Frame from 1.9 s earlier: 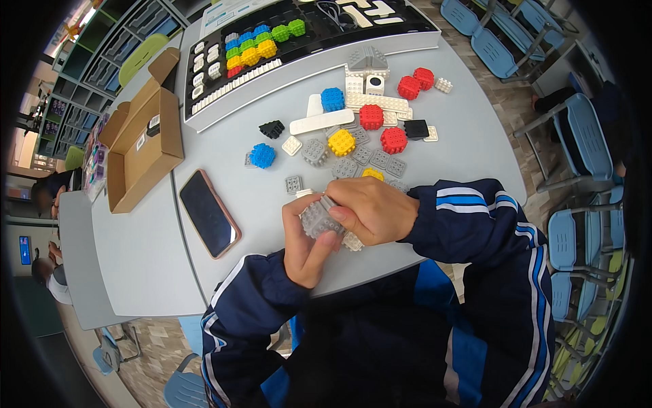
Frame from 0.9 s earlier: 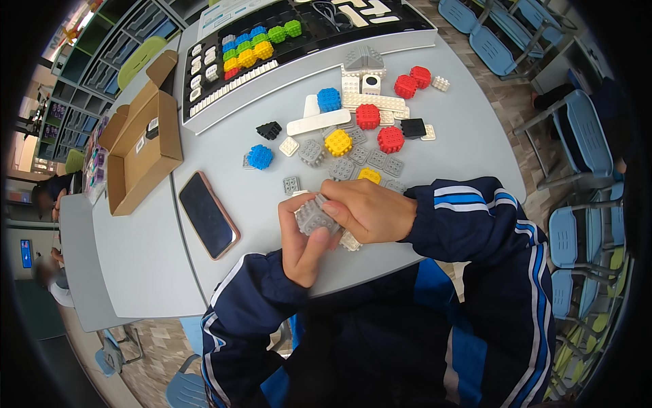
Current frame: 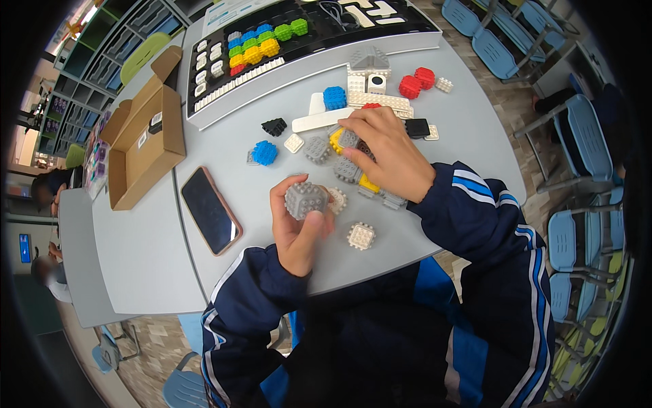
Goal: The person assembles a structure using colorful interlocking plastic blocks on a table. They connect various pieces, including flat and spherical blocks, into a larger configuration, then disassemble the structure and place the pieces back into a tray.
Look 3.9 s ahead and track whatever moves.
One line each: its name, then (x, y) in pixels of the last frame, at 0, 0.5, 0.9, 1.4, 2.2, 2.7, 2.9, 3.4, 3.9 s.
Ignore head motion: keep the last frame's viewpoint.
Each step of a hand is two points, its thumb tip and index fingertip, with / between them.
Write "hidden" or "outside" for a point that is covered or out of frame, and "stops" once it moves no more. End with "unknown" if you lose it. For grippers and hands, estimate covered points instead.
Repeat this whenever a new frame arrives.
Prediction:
gray studded block: (305, 200) (266, 185) (318, 218) (318, 226) (283, 198) (300, 178) (314, 176) stops
gray studded block: (347, 170) (347, 170) (347, 170) (347, 170) (347, 170) (347, 170) (347, 170) (344, 141) (354, 175)
yellow studded block: (370, 183) (370, 183) (370, 183) (370, 183) (370, 183) (370, 183) (367, 176) (352, 174) (322, 203)
gray studded block: (393, 199) (393, 199) (393, 199) (393, 199) (393, 199) (393, 199) (384, 199) (361, 199) (289, 224)
small gray connector plate: hidden (285, 185) (337, 219) (335, 227) (341, 181) (358, 153) hidden hidden hidden
small gray connector plate: hidden hidden hidden hidden hidden hidden hidden (357, 179) (315, 195)
left hand: (317, 211)/(297, 174) (255, 201)/(270, 161) (327, 235)/(312, 197) (323, 230)/(318, 207) (272, 187)/(293, 182) (310, 194)/(298, 161) (311, 200)/(308, 165) (303, 212)/(311, 162) (333, 235)/(288, 177)
right hand: (348, 151)/(346, 125) (338, 176)/(333, 157) (333, 241)/(332, 202) (336, 247)/(335, 223) (346, 195)/(329, 175) (348, 165)/(342, 143) (350, 185)/(343, 161) (351, 157)/(336, 126) (347, 197)/(342, 159)

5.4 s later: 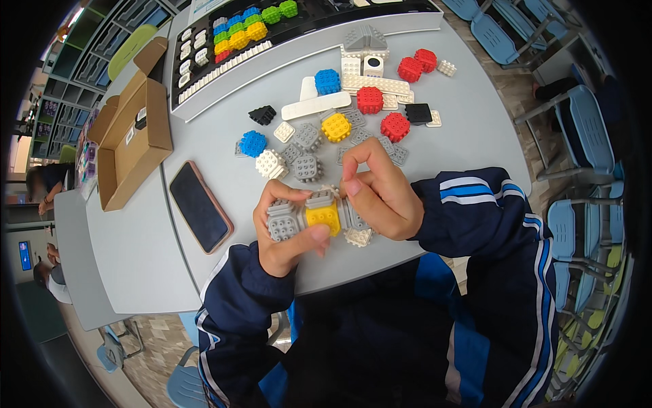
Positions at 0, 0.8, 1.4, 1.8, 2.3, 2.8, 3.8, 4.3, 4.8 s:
gray studded block: (354, 212) (354, 210) (336, 152) (325, 165) stops
yellow studded block: (322, 215) (320, 214) (284, 196) (288, 190) (313, 206) (315, 209) (314, 211) (316, 211) (322, 202)
gray studded block: (283, 221) (282, 219) (255, 201) (254, 200) (278, 226) (277, 227) (275, 226) (277, 217) (286, 214)
small gray connector plate: hidden (338, 211) (302, 188) (306, 180) (328, 190) (330, 195) (331, 194) (334, 141) hidden
small gray connector plate: (320, 200) (318, 197) (277, 176) (283, 169) (305, 193) (309, 197) (309, 197) (312, 191) (320, 185)
left hand: (322, 230)/(299, 196) (310, 225)/(294, 189) (260, 198)/(266, 170) (271, 191)/(272, 168) (326, 222)/(285, 192) (320, 229)/(285, 198) (320, 227)/(287, 196) (319, 223)/(293, 179) (331, 215)/(298, 184)
right hand: (349, 187)/(344, 175) (350, 175)/(347, 164) (324, 172)/(330, 139) (326, 183)/(322, 144) (325, 209)/(334, 188) (329, 214)/(334, 197) (330, 209)/(329, 195) (339, 158)/(335, 132) (338, 192)/(329, 152)

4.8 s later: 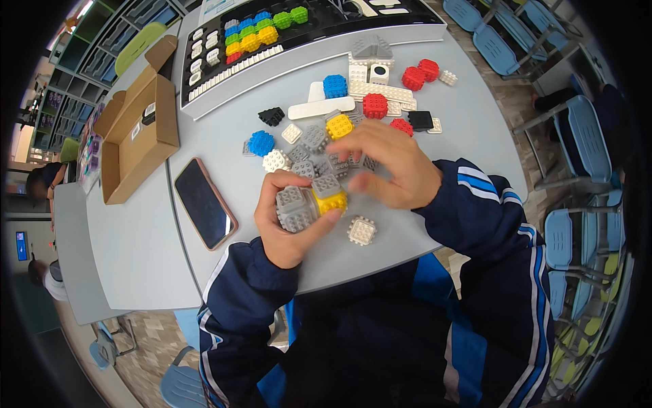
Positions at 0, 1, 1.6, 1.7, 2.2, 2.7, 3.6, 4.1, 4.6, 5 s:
yellow studded block: (330, 199) (345, 233) (346, 236) (347, 236) (343, 230) (316, 195) (339, 221) (345, 232) (345, 228) (361, 225)
gray studded block: (294, 209) (309, 237) (307, 239) (308, 239) (303, 241) (278, 212) (300, 239) (302, 243) (301, 242) (267, 221)
small gray connector plate: (326, 185) (344, 216) (344, 220) (344, 220) (350, 158) (341, 153) hidden hidden hidden hidden
left hand: (336, 214)/(306, 183) (348, 251)/(325, 223) (350, 257)/(325, 224) (350, 258)/(325, 225) (347, 254)/(319, 225) (321, 214)/(285, 185) (330, 241)/(299, 215) (329, 244)/(314, 223) unknown
right hand: (344, 191)/(336, 152) (340, 236)/(355, 213) (340, 238)/(355, 218) (341, 238)/(355, 218) (356, 164)/(370, 166) (343, 176)/(330, 142) (335, 265)/(323, 213) (336, 266)/(328, 223) (338, 264)/(328, 218) (355, 253)/(336, 206)

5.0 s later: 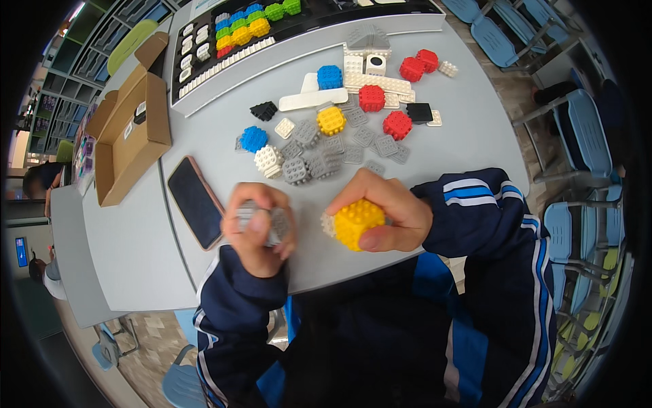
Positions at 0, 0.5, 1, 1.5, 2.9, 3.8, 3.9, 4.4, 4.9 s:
yellow studded block: (359, 224) (346, 135) (351, 134) stops
gray studded block: (261, 221) (275, 192) (307, 198) (311, 203) (292, 203) (314, 198) (315, 197) (325, 206) (334, 214)
small gray connector plate: hidden hidden hidden hidden (288, 194) (319, 191) (321, 191) (336, 199) (343, 202)
left hand: (265, 222)/(268, 204) (250, 190)/(271, 163) (310, 203)/(296, 163) (313, 206)/(302, 170) (302, 207)/(276, 182) (337, 206)/(301, 175) (339, 207)/(303, 176) (346, 233)/(315, 187) (339, 229)/(324, 189)
right hand: (353, 254)/(333, 204) (336, 163)/(329, 134) (334, 228)/(323, 183) (331, 238)/(330, 193) (330, 169)/(347, 162) (364, 131)/(350, 120) (361, 132)/(350, 116) (334, 224)/(334, 190) (333, 215)/(345, 193)

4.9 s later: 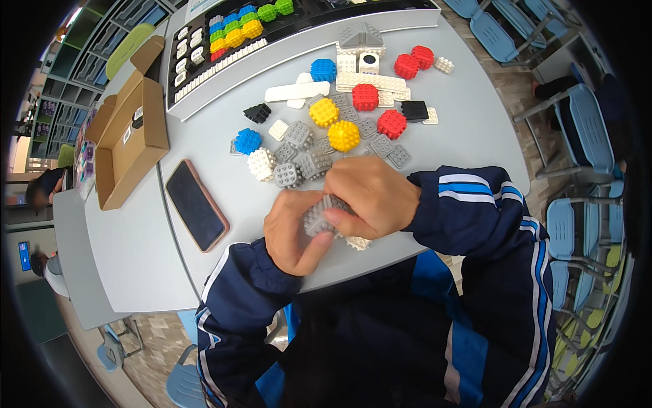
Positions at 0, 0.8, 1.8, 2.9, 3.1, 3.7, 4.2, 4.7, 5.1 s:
gray studded block: (325, 217) (316, 210) (304, 223) (276, 198) stops
yellow studded block: (324, 112) (324, 112) (324, 112) (324, 112) (324, 112) (318, 119) (290, 202) (295, 225) (310, 238)
small gray connector plate: (335, 205) (327, 194) (352, 151) (347, 119) hidden hidden hidden hidden hidden
small gray connector plate: hidden hidden hidden hidden hidden (327, 114) (315, 195) (319, 210) (337, 225)
left hand: (332, 232)/(316, 193) (330, 223)/(312, 185) (308, 231)/(284, 196) (290, 171)/(266, 136) (297, 175)/(275, 141) (290, 176)/(279, 149) (328, 212)/(290, 164) (327, 237)/(298, 198) (337, 255)/(317, 210)
right hand: (325, 218)/(336, 195) (324, 208)/(323, 191) (355, 137)/(337, 157) (333, 132)/(331, 106) (334, 110)/(328, 88) (334, 132)/(332, 110) (317, 212)/(299, 186) (316, 246)/(306, 198) (325, 261)/(331, 212)

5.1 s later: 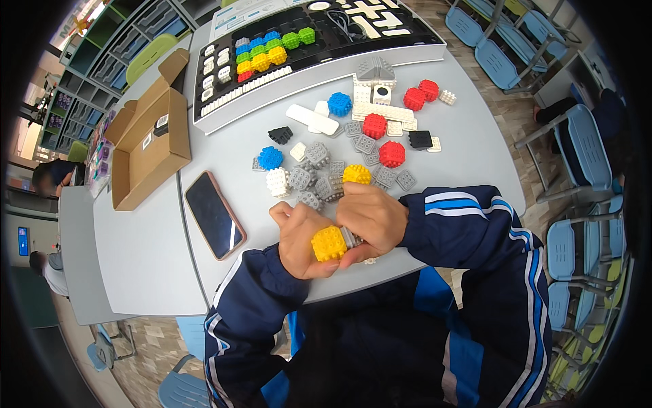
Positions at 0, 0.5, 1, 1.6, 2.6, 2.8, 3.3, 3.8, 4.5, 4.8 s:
yellow studded block: (329, 244) (328, 239) (282, 172) (293, 146) stops
white studded block: (344, 238) (344, 238) (344, 238) (344, 238) (336, 166) (332, 186) (322, 194) (305, 196) hidden hidden
white studded block: (368, 251) (368, 251) (368, 251) hidden (358, 194) (352, 216) (348, 222) (348, 216) (355, 239) (358, 239)
small gray connector plate: (350, 238) (345, 224) (354, 139) hidden hidden hidden hidden hidden hidden hidden
left hand: (349, 265)/(332, 225) (338, 260)/(333, 221) (297, 180)/(274, 158) (301, 187)/(269, 152) (325, 209)/(297, 169) (328, 212)/(305, 189) (320, 208)/(306, 196) (300, 209)/(296, 195) (351, 253)/(337, 227) (351, 255)/(342, 231)
right hand: (338, 270)/(345, 227) (340, 235)/(345, 224) (348, 150)/(352, 134) (343, 260)/(321, 234) (344, 165)/(332, 148) (340, 192)/(328, 164) (335, 215)/(324, 172) (332, 242)/(313, 181) (343, 246)/(339, 223) (354, 233)/(346, 212)

